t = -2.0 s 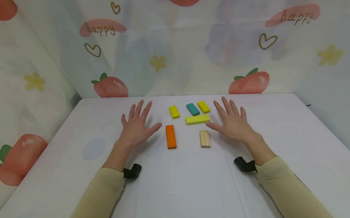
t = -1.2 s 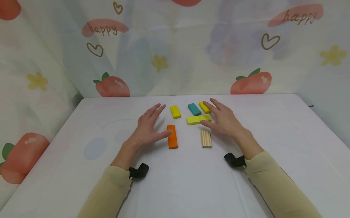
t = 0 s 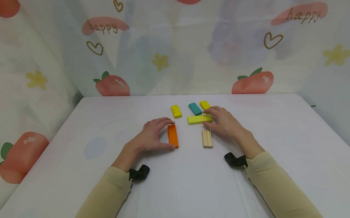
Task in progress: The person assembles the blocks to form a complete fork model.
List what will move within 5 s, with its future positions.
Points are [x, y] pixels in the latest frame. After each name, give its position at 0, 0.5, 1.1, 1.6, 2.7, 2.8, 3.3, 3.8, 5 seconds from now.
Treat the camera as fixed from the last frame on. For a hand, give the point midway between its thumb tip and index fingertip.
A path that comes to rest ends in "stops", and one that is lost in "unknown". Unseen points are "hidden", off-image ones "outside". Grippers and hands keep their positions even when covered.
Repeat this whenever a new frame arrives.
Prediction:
long orange block: [173, 136] [173, 137] [173, 136] [175, 134] [188, 136] [189, 136] stops
long pale yellow block: [200, 119] [200, 120] [200, 119] [199, 119] [192, 118] stops
left hand: [181, 135] [180, 137] [180, 137] [182, 136] [195, 137] [196, 137] [198, 139] stops

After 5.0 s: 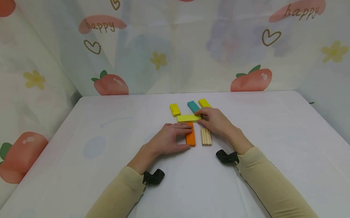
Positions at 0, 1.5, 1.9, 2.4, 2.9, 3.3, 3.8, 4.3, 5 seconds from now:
left hand: [197, 138] [199, 140] [200, 139] [200, 139] [200, 139] [197, 130] [186, 120] stops
right hand: [202, 119] [203, 119] [204, 119] [203, 119] [203, 119] [206, 117] [205, 118] [208, 131] [211, 138]

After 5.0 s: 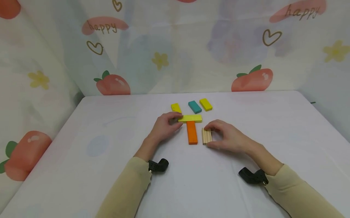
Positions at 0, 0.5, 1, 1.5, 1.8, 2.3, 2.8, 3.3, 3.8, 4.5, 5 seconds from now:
ridged natural wood block: [207, 136] [207, 136] [207, 136] [204, 136] [201, 139] [196, 146] [195, 152] [195, 155] [194, 155] [194, 152] [194, 152]
left hand: [189, 120] [191, 122] [196, 125] stops
right hand: [212, 137] [212, 137] [212, 137] [208, 137] [205, 141] [201, 148] [201, 154] stops

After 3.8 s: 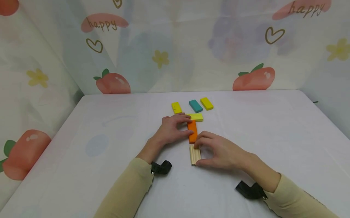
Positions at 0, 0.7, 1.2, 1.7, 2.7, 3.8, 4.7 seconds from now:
right hand: [201, 157] [201, 155] [201, 154] [201, 154] [202, 150] [210, 115] [212, 105]

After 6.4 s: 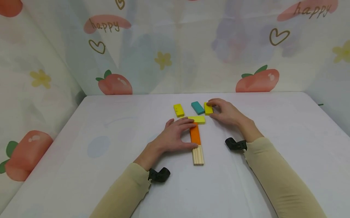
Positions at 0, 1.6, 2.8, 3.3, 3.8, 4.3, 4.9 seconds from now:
right hand: [215, 109] [210, 111] [210, 112] [210, 112] [211, 109] [204, 106] [201, 107]

